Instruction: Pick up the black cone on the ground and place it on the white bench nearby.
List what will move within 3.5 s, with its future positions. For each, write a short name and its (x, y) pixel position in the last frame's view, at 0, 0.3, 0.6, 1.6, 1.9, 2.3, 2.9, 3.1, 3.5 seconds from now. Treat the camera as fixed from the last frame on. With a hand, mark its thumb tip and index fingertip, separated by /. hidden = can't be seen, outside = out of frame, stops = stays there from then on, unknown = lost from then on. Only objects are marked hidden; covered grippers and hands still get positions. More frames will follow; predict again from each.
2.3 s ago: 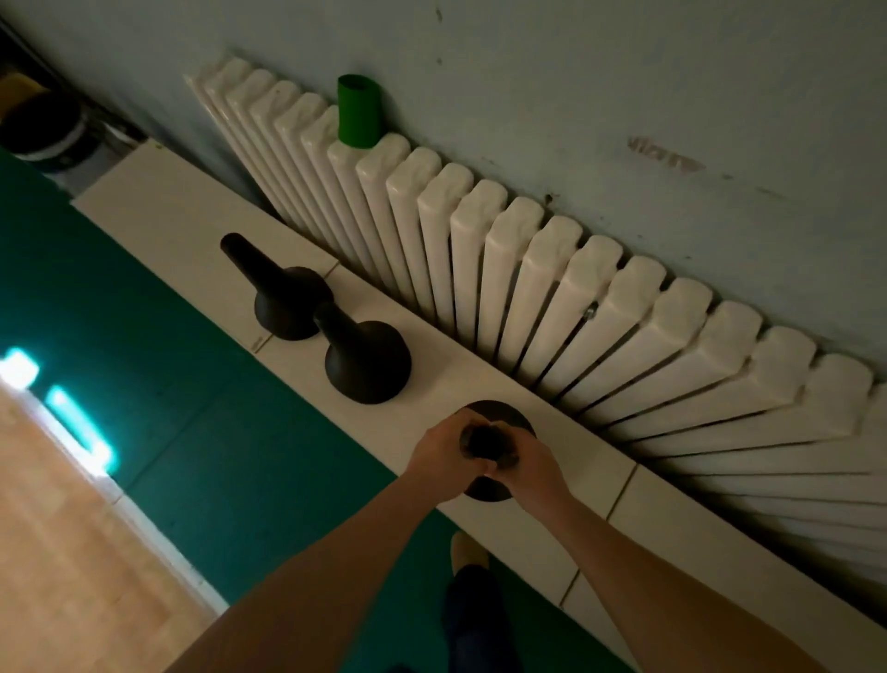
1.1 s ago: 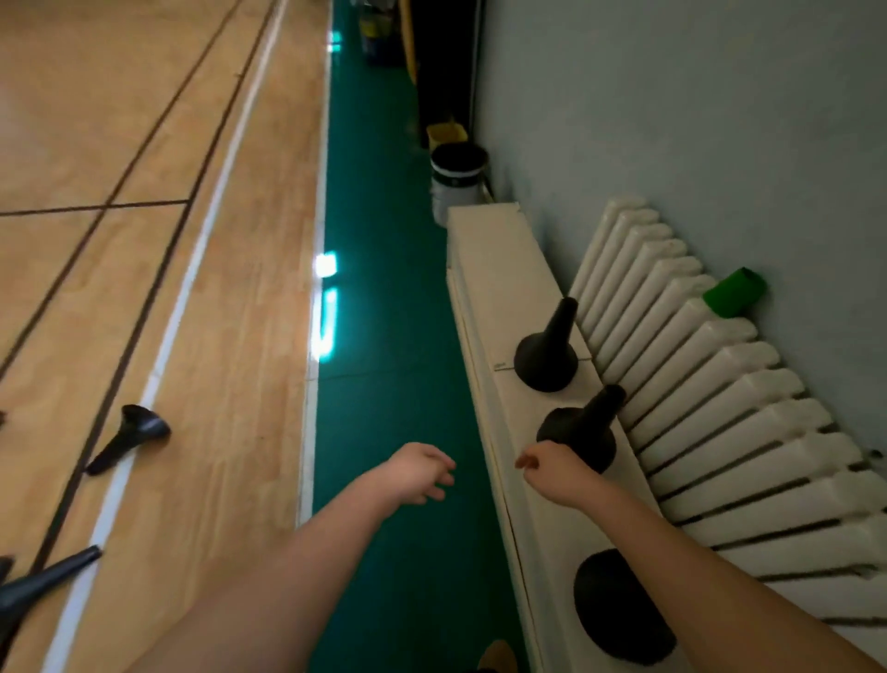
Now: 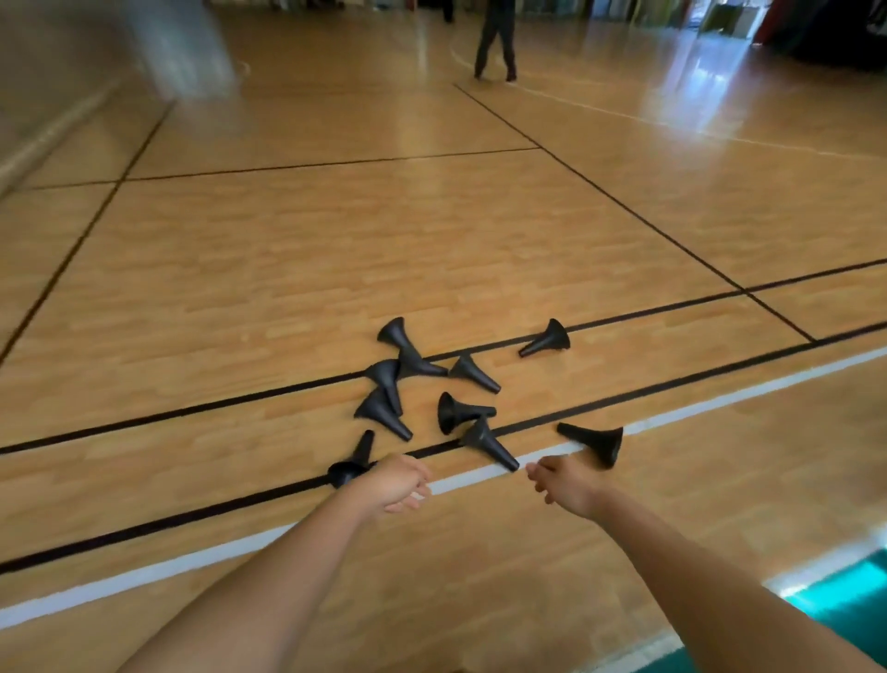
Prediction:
black cone: (352, 463) (352, 463) (352, 463) (352, 463) (352, 463) (352, 463) (351, 457) (360, 471) (336, 450)
left hand: (421, 473)/(435, 479) (377, 465)/(393, 468) (330, 454)/(346, 455) (285, 372)/(297, 370) (316, 357)/(323, 365) (301, 373)/(308, 382) (336, 452)/(336, 473) (343, 465)/(342, 475) (314, 448)/(312, 449)
right hand: (527, 463)/(532, 483) (487, 431)/(489, 444) (440, 408)/(444, 433) (363, 338)/(359, 356) (386, 342)/(385, 351) (378, 371)/(375, 377) (364, 440)/(371, 445) (356, 443)/(367, 453) (345, 418)/(351, 422)

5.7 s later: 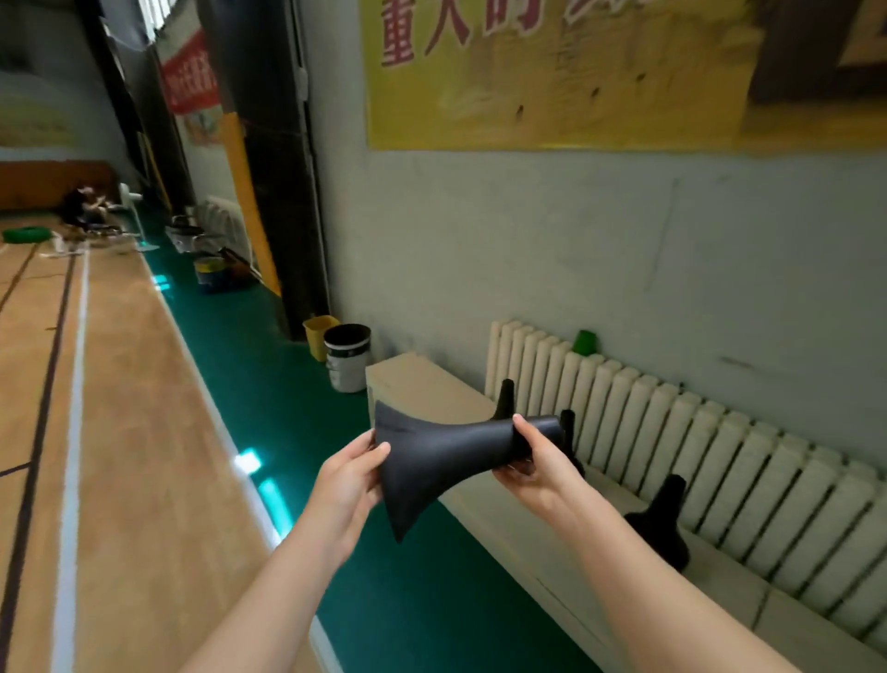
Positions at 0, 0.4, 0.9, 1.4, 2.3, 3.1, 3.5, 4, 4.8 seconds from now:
black cone: (441, 457) (488, 445) (504, 408) (532, 379) (525, 379) (504, 422) (506, 432) stops
left hand: (391, 453)/(395, 429) (443, 418)/(443, 403) (460, 376)/(464, 362) (494, 347)/(498, 342) (494, 348)/(491, 351) (506, 371)/(506, 374) (504, 382)/(506, 384) (491, 381)/(497, 381) (401, 371)/(404, 372)
right hand: (513, 419)/(503, 433) (548, 427)/(543, 438) (548, 386)/(558, 399) (568, 352)/(583, 370) (537, 338)/(560, 346) (503, 385)/(508, 382) (503, 394)/(507, 391) (519, 384)/(513, 381) (415, 359)/(406, 363)

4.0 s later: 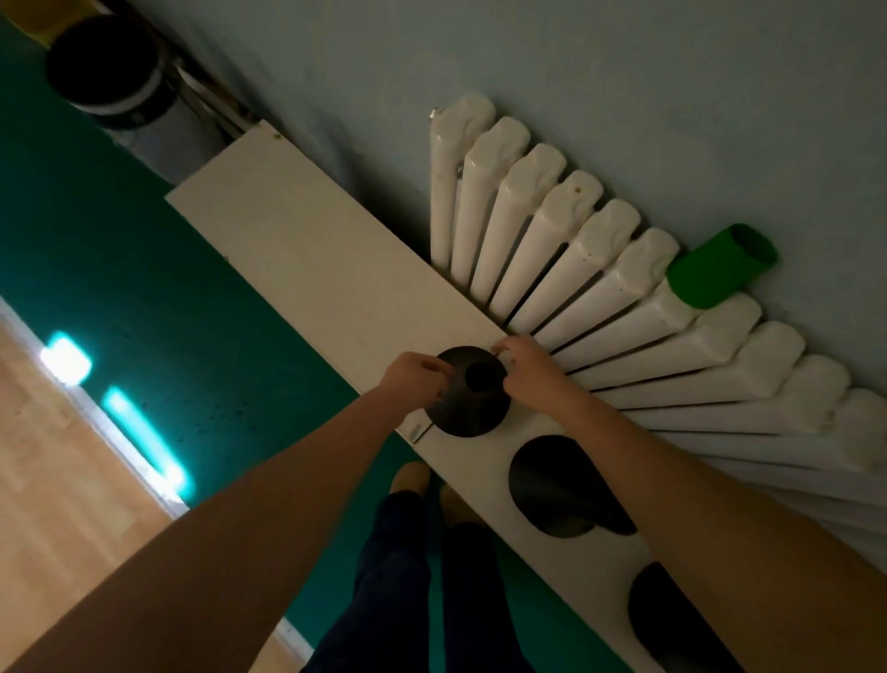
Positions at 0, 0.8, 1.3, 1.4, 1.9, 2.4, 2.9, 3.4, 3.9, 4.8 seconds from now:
left hand: (436, 387)/(452, 383) outside outside outside outside unknown
right hand: (507, 380)/(491, 349) (132, 583)/(115, 558) outside outside outside outside unknown

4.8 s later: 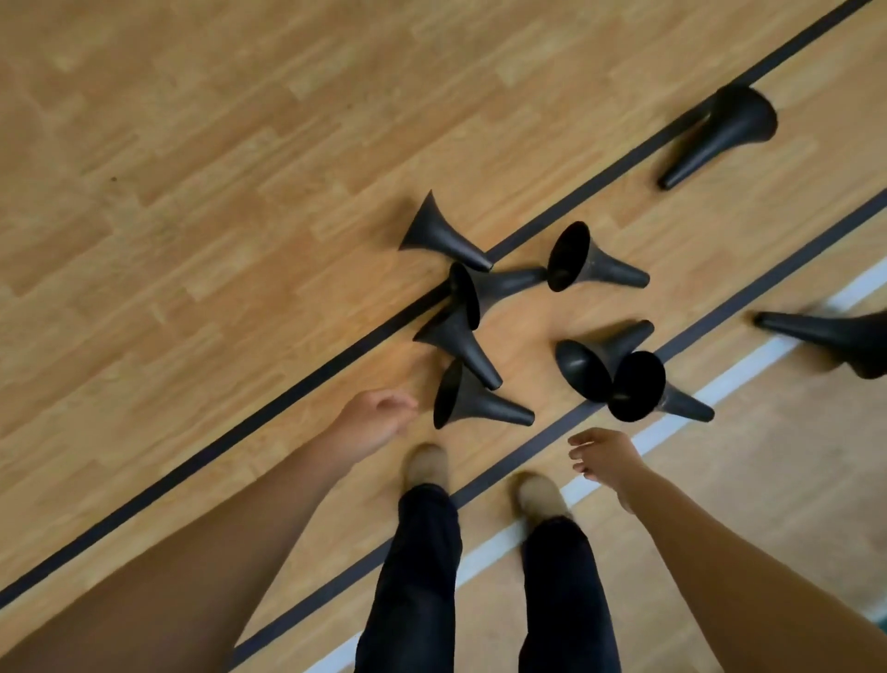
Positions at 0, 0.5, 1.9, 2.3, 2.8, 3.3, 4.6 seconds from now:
black cone: (473, 400) (476, 400) (510, 285) hidden hidden hidden hidden
left hand: (416, 409)/(424, 406) (474, 403)/(450, 381) (408, 201)/(414, 257) unknown
right hand: (587, 458)/(575, 454) (527, 413)/(532, 408) (737, 227)/(692, 262) unknown

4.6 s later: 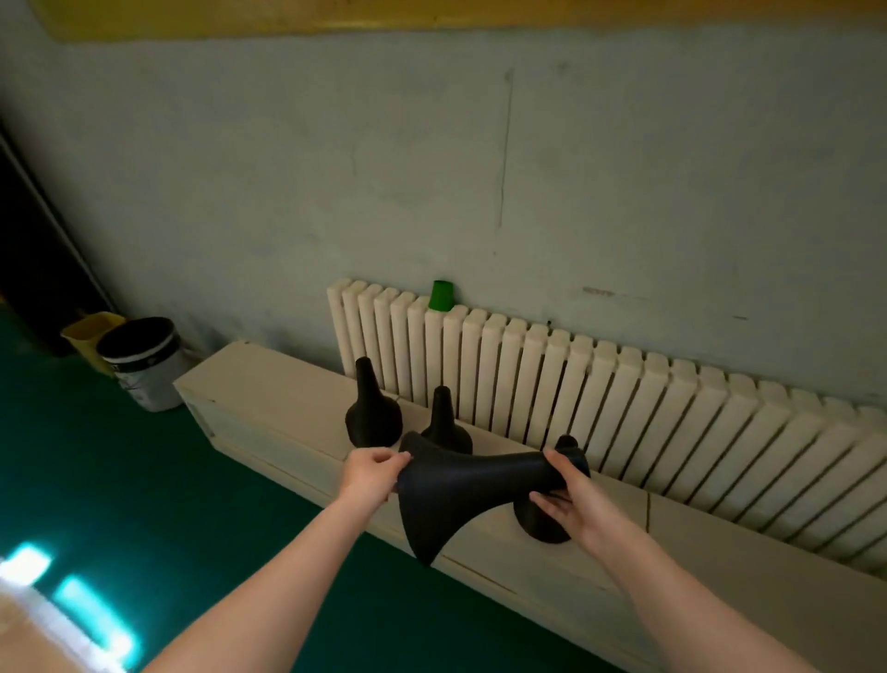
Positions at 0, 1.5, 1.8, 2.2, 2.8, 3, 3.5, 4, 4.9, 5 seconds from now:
black cone: (462, 487) (435, 379) (438, 397) (438, 404) (437, 416) (437, 416) hidden hidden hidden hidden
left hand: (405, 454)/(409, 459) (430, 353)/(432, 349) (439, 374)/(440, 378) (436, 395)/(436, 396) (377, 374)/(381, 375) (337, 397)/(339, 397) (179, 626)/(177, 620) outside unknown
right hand: (539, 455)/(556, 461) (438, 371)/(450, 360) (434, 395)/(438, 387) (439, 412)/(442, 399) (410, 355)/(402, 362) (369, 368)/(360, 374) (243, 510)/(242, 524) outside unknown

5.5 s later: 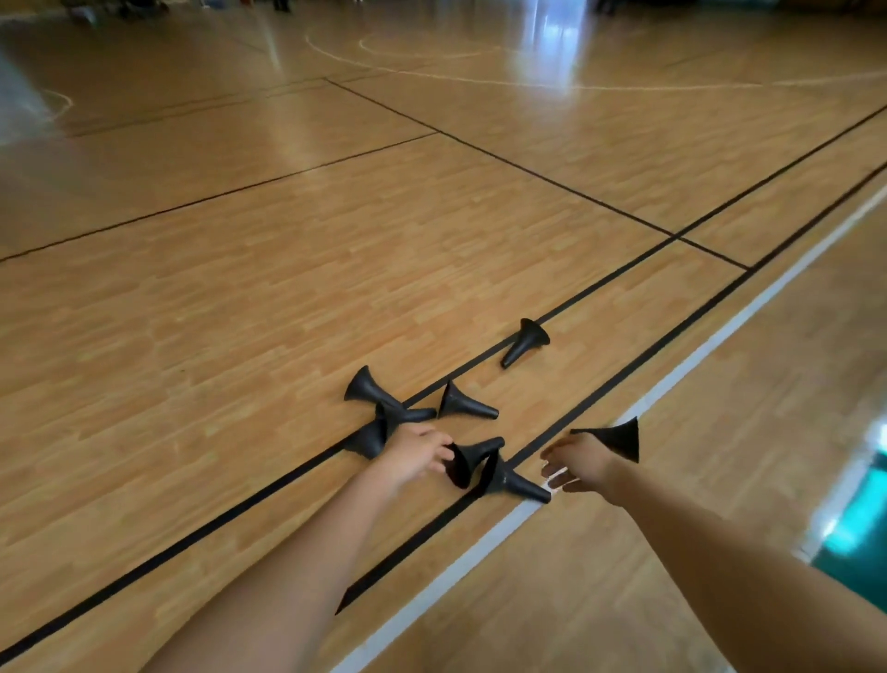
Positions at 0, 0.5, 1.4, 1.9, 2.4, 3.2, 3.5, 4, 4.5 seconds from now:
scuffed black cone: (510, 480) (510, 480) (510, 480) (509, 479) (518, 432) (621, 278) (817, 316) outside hidden
left hand: (443, 432)/(455, 438) (506, 374)/(517, 382) (511, 422)/(514, 429) (503, 468)/(500, 470) (507, 415)/(501, 418) (596, 257)/(603, 252) (785, 283)/(800, 278) outside unknown
right hand: (555, 463)/(544, 467) (600, 415)/(593, 421) (592, 459)/(589, 463) (546, 485)/(548, 495) (565, 444)/(565, 451) (687, 288)/(689, 315) outside unknown

